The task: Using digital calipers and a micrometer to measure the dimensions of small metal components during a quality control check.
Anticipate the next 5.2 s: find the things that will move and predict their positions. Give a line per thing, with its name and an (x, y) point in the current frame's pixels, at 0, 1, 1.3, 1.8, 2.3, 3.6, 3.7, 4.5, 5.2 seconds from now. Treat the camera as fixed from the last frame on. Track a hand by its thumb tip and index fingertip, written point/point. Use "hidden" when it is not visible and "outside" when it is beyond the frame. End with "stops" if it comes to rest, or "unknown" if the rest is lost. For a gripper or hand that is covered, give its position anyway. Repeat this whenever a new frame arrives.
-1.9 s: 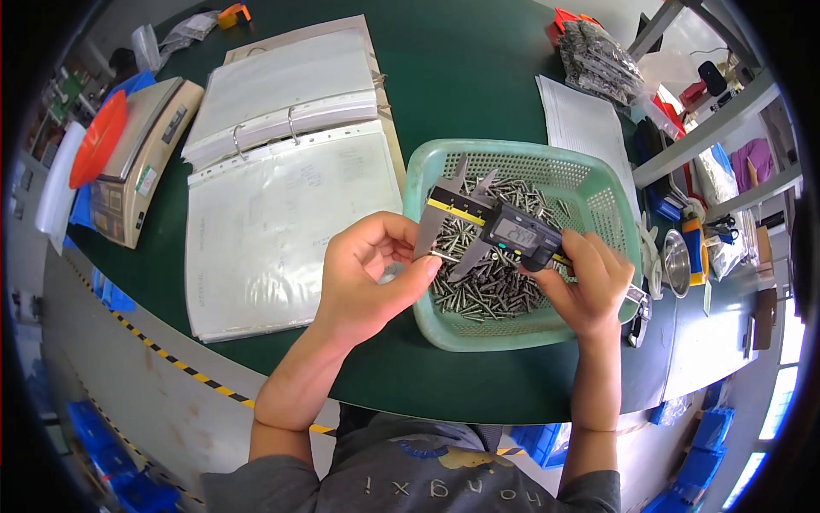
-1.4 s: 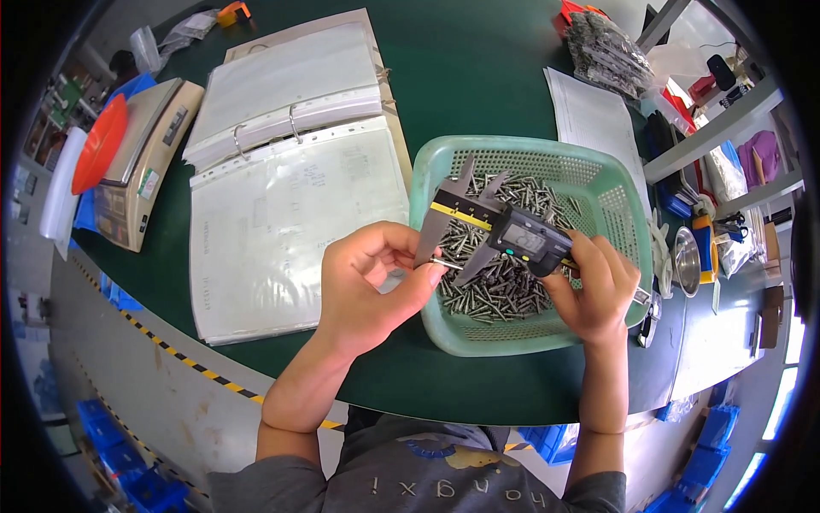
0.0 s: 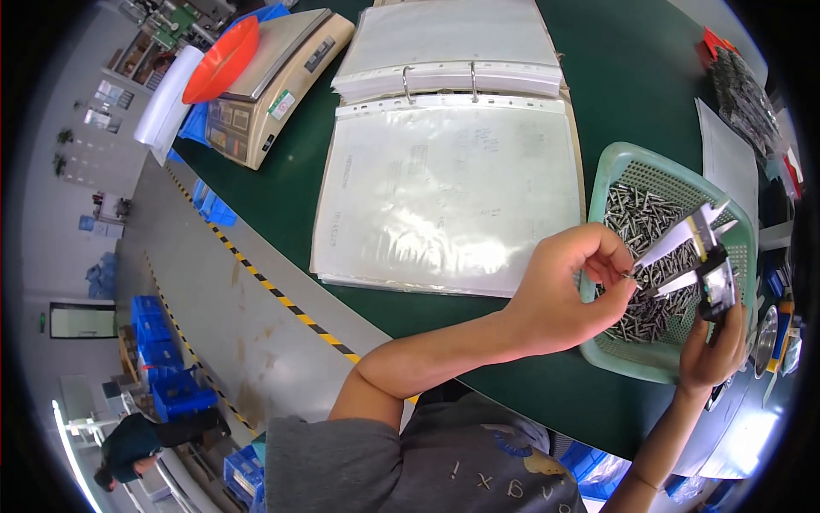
digital caliper: (714, 278) (710, 282) (711, 283) (749, 279) (734, 255) (681, 267) (685, 265) (690, 119) (658, 123)
small metal pin: (635, 281) (635, 285) (635, 287) (639, 277) (646, 277) (608, 289) (607, 287) (602, 277) (597, 269)
right hand: (702, 306)/(732, 284) (699, 307)/(726, 290) (699, 309)/(727, 289) (737, 307)/(756, 299) (732, 289)/(748, 267) (681, 295)/(710, 300) (682, 293)/(711, 296) (706, 139)/(705, 138) (676, 132)/(677, 122)

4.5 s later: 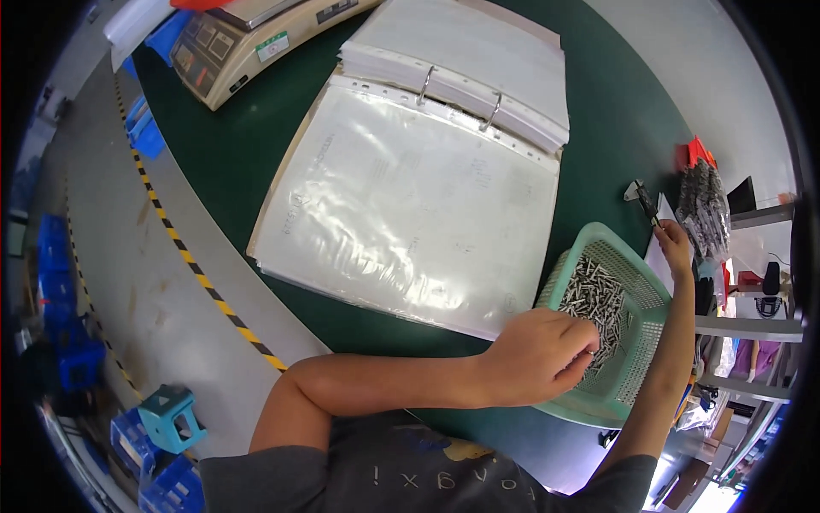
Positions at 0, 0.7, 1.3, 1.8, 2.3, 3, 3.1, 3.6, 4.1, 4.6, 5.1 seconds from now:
digital caliper: (648, 208) (624, 205) (633, 216) stops
small metal pin: (554, 329) (551, 321) (558, 299) hidden hidden hidden hidden hidden hidden (615, 349) (608, 352)
digital micrometer: hidden hidden (616, 402) (610, 438) (605, 455) (685, 377) (684, 366) (645, 355) stops
left hand: (583, 356)/(586, 346) (546, 333)/(553, 322) (562, 300)/(558, 280) (638, 365)/(644, 359) (623, 363)/(627, 358) (639, 340)/(635, 334) (641, 329)/(636, 324) (637, 331)/(635, 324) (628, 347)/(631, 337) (615, 353)/(619, 343) (606, 356)/(612, 344)
right hand: (655, 228)/(655, 227) (634, 216)/(637, 207) (609, 418)/(623, 409) (608, 450)/(624, 443) (622, 433)/(616, 438) (707, 390)/(708, 349) (707, 376)/(703, 336) (684, 348)/(661, 331) (678, 351)/(662, 334) (681, 352)/(657, 336) (682, 348)/(651, 334)

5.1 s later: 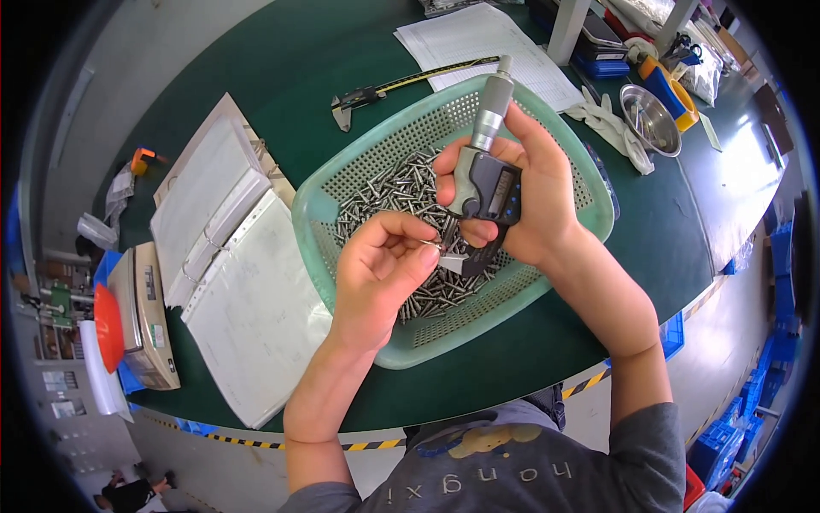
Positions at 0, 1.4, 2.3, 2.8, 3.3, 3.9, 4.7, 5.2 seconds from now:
digital micrometer: (484, 185) (478, 190) (517, 169) (524, 168) (514, 162) (485, 183) (477, 194) (519, 175)
left hand: (433, 250)/(427, 231) (431, 257)/(428, 225) (465, 221)/(465, 206) (472, 216)/(473, 212) (459, 204)/(462, 202) (428, 234)/(441, 230) (420, 241)/(431, 235) (464, 220)/(470, 223)
right hand: (519, 98)/(445, 165) (512, 101)/(442, 168) (537, 95)/(499, 139) (538, 94)/(503, 132) (524, 123)/(486, 124) (509, 114)/(458, 155) (508, 115)/(455, 160) (525, 105)/(492, 138)

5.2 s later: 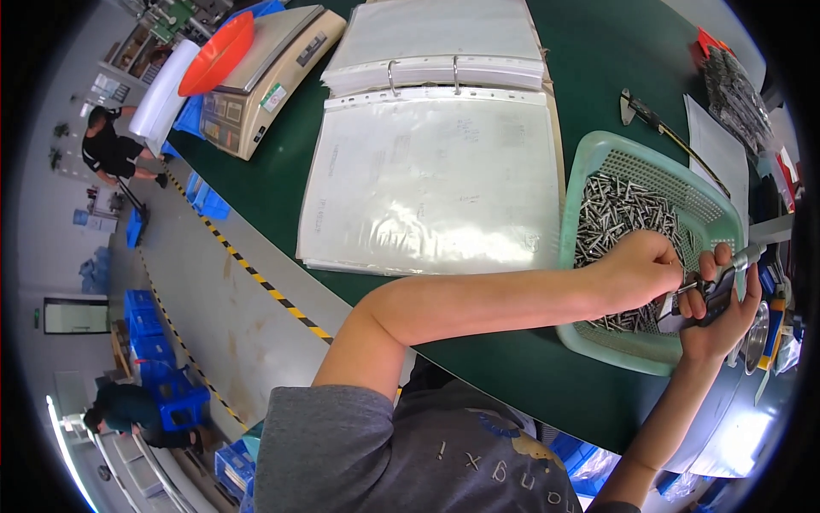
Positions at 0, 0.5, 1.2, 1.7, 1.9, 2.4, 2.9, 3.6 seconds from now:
small metal pin: hidden hidden hidden hidden hidden (650, 278) (654, 267) (646, 214)
digital micrometer: (712, 291) (713, 290) (712, 291) (713, 292) (705, 288) (705, 286) (703, 276) (707, 272)
left hand: (678, 283)/(673, 287) (679, 282)/(675, 288) (676, 284)/(672, 288) (678, 283)/(677, 285) (662, 274)/(664, 275) (653, 262)/(652, 268) (658, 264)/(655, 263) (650, 222)/(649, 219)
right hand: (749, 262)/(723, 256) (747, 265)/(723, 255) (746, 265)/(722, 254) (750, 268)/(725, 253) (740, 262)/(711, 248) (749, 256)/(707, 251) (742, 254)/(711, 241) (742, 254)/(712, 231)

